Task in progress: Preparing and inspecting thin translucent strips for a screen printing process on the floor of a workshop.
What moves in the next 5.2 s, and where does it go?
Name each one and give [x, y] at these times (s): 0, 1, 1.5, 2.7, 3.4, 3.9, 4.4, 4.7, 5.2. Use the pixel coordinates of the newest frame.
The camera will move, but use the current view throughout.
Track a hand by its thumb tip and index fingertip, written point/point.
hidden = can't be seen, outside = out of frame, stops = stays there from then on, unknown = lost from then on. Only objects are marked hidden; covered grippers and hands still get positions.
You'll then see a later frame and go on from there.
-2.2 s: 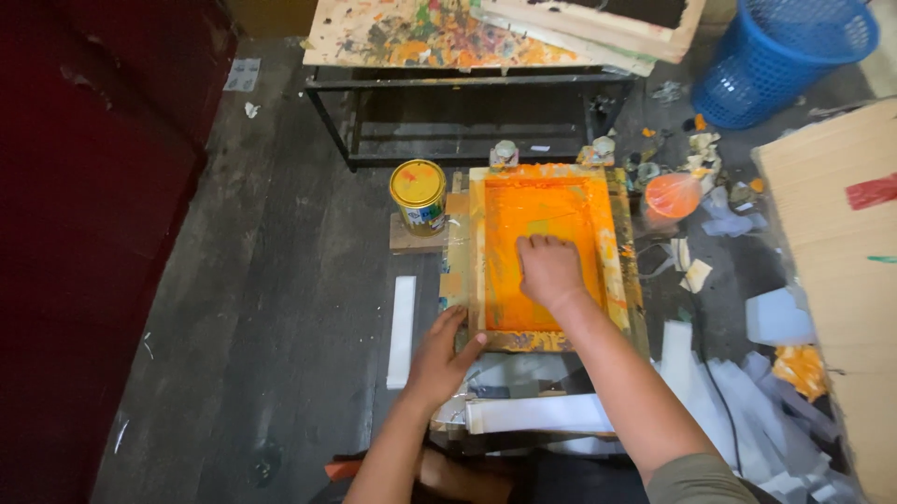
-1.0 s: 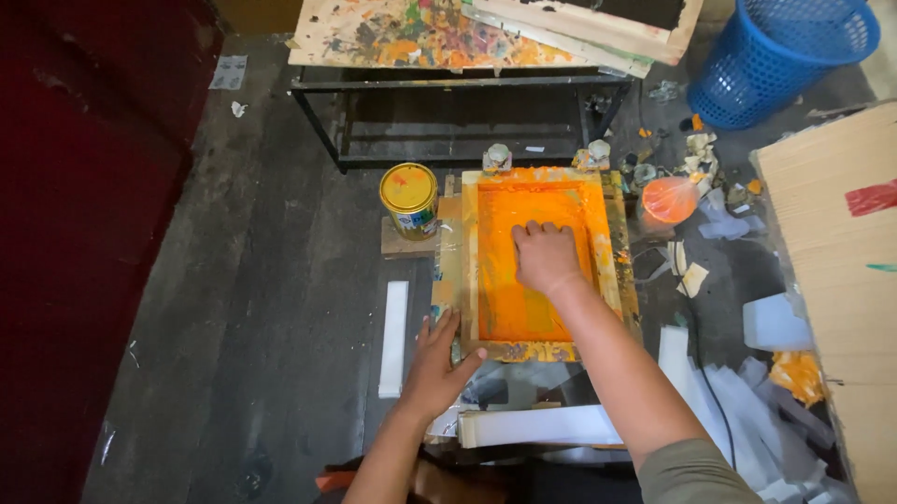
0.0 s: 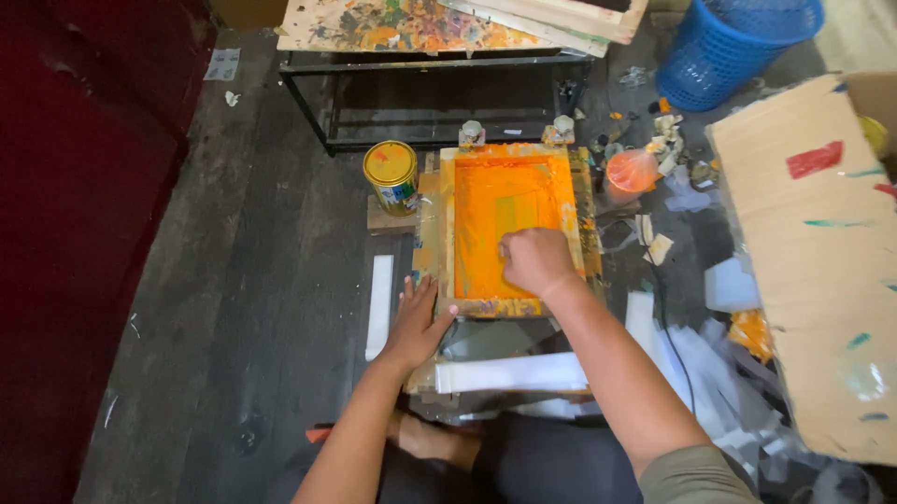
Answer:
wooden squeegee with orange ink: [527, 253] [522, 291] [528, 244] [526, 296] [515, 239] [518, 293] [522, 245] [517, 240] [526, 302]
left hand: [458, 304]/[437, 285] [440, 322]/[438, 302] [443, 295]/[438, 276] [439, 324]/[434, 301] [444, 271]/[435, 254] [439, 325]/[436, 305] [440, 292]/[435, 274] [443, 277]/[436, 260] [443, 327]/[437, 307]
right hand: [511, 259]/[512, 261] [508, 299]/[503, 300] [515, 253]/[512, 249] [512, 303]/[507, 302] [504, 256]/[491, 223] [503, 308]/[500, 300] [511, 249]/[506, 247] [501, 253]/[496, 227] [513, 311]/[508, 299]

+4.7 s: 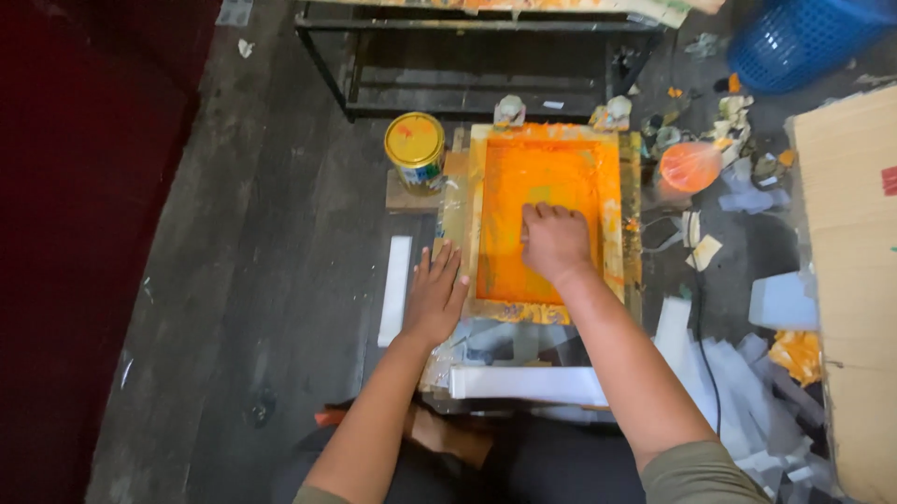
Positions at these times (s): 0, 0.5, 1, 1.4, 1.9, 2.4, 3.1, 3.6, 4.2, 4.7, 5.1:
wooden squeegee with orange ink: [549, 230] [555, 308] [639, 297] [612, 298] [600, 310] [600, 303] [621, 286] [627, 276] [627, 279] [621, 281] [611, 295]
thin translucent strip: hidden hidden hidden hidden hidden hidden hidden [538, 298] [526, 296] [522, 320] [520, 381]
left hand: [466, 272]/[459, 250] [463, 325]/[458, 300] [461, 327]/[455, 302] [460, 325]/[454, 299] [461, 326]/[456, 299] [467, 328]/[456, 299] [507, 347]/[505, 335] [538, 324]/[533, 293] [520, 322]/[521, 313] [488, 356]/[487, 352] [435, 403]/[442, 394]
right hand: [530, 243]/[527, 214] [540, 315]/[536, 300] [631, 299]/[614, 273] [599, 322]/[581, 286] [578, 339]/[567, 299] [567, 326]/[561, 291] [574, 309]/[573, 297] [582, 298]/[601, 275] [579, 301]/[603, 276] [576, 302]/[598, 278] [572, 316]/[583, 283]

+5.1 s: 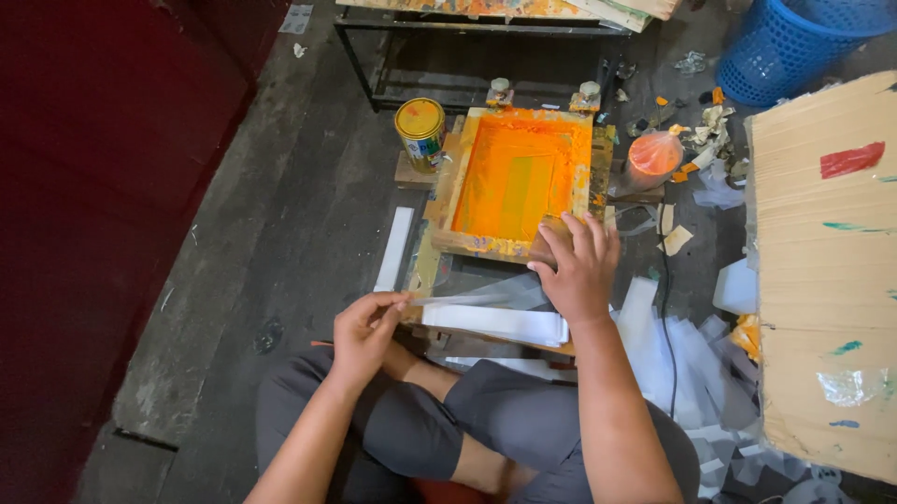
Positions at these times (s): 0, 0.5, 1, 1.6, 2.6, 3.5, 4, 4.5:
thin translucent strip: [474, 297] [493, 252] [522, 269] [546, 286] [486, 247] [469, 245] [422, 272] [410, 276]
left hand: [401, 306]/[407, 296] [410, 268]/[409, 254] [449, 262]/[449, 252] [478, 285]/[472, 268] [418, 236]/[414, 228] [403, 229]/[419, 217] [480, 286]/[486, 270] [485, 292]/[490, 295]
right hand: [532, 262]/[540, 229] [527, 278]/[533, 247] [489, 290]/[498, 234] [484, 276]/[474, 267] [544, 247]/[537, 238] [540, 253]/[535, 240] [487, 279]/[480, 267] [477, 290]/[466, 272]

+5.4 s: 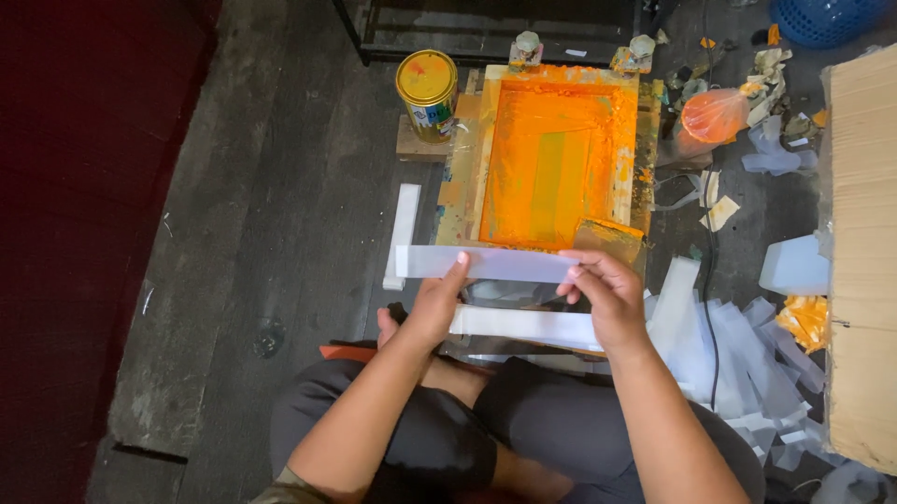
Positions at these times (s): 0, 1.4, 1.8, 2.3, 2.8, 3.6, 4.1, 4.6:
thin translucent strip: [489, 263] [533, 246] [531, 247] [537, 245] [539, 246] [565, 271] [602, 294] [603, 296]
left hand: [471, 254]/[467, 273] [451, 244]/[450, 237] [446, 244]/[450, 243] [444, 254]/[454, 236] [453, 252]/[454, 231] [480, 268]/[477, 245] [514, 304]/[519, 277] [515, 312]/[521, 288]
right hand: [573, 270]/[564, 253] [616, 259]/[608, 245] [616, 259]/[607, 252] [623, 263]/[616, 251] [603, 252]/[613, 248] [573, 281]/[570, 244] [536, 297]/[525, 264] [529, 300]/[518, 277]

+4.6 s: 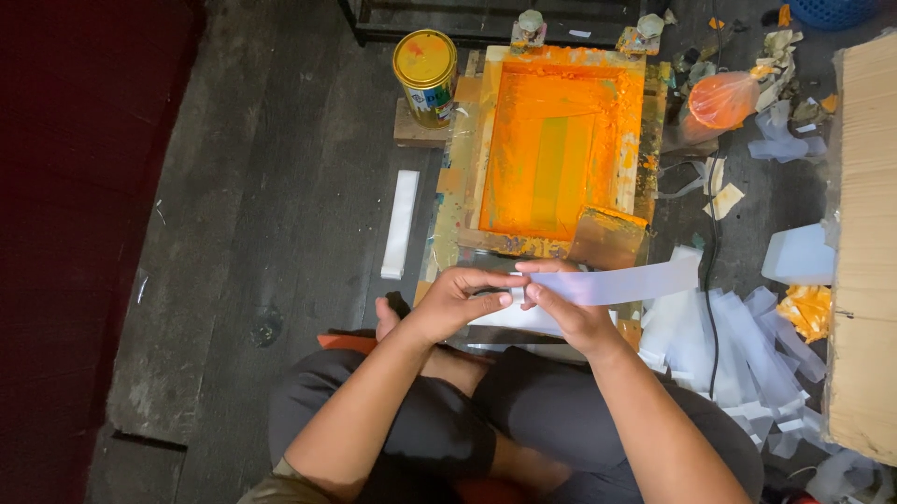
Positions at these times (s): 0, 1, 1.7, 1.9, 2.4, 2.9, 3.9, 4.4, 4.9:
thin translucent strip: [605, 287] [551, 262] [506, 248] [502, 248] [497, 244] [495, 241] [454, 266] [434, 278] [439, 279]
left hand: [515, 303]/[521, 278] [470, 249]/[463, 234] [436, 228]/[426, 224] [429, 225]/[420, 222] [424, 224]/[414, 218] [421, 225]/[405, 205] [483, 267]/[504, 246] [520, 295]/[525, 280] [520, 285]/[518, 275]
right hand: [530, 291]/[518, 267] [573, 267]/[566, 244] [585, 256]/[577, 237] [585, 253]/[578, 235] [580, 259]/[576, 236] [579, 257]/[579, 243] [544, 279]/[542, 263] [516, 299]/[514, 277] [523, 294]/[520, 274]

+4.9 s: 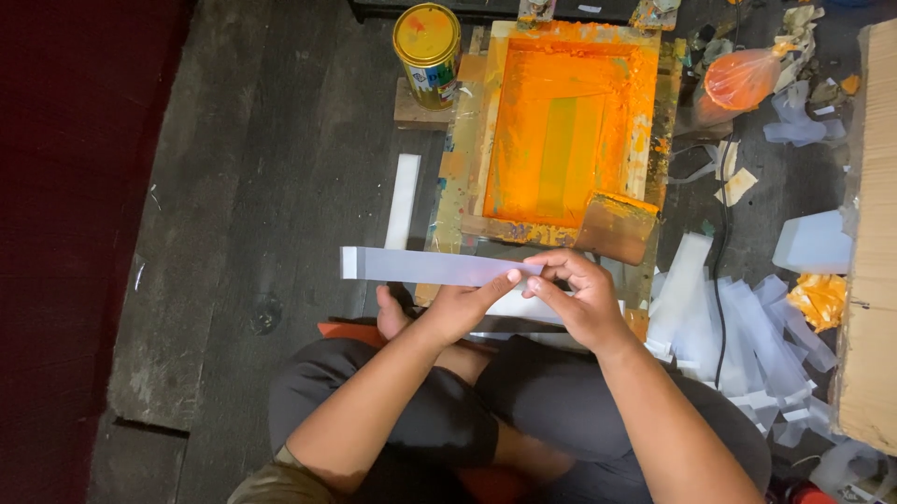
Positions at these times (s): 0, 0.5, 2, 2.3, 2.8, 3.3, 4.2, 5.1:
thin translucent strip: [442, 267] [475, 262] [555, 233] stops
left hand: [525, 274]/[523, 263] [506, 262]/[500, 255] [471, 231]/[487, 233] [472, 230]/[483, 226] [471, 232]/[473, 236] stops
right hand: [529, 283]/[525, 263] [561, 267]/[557, 244] [649, 240]/[652, 217] [650, 240]/[653, 217] [647, 239]/[651, 217] stops

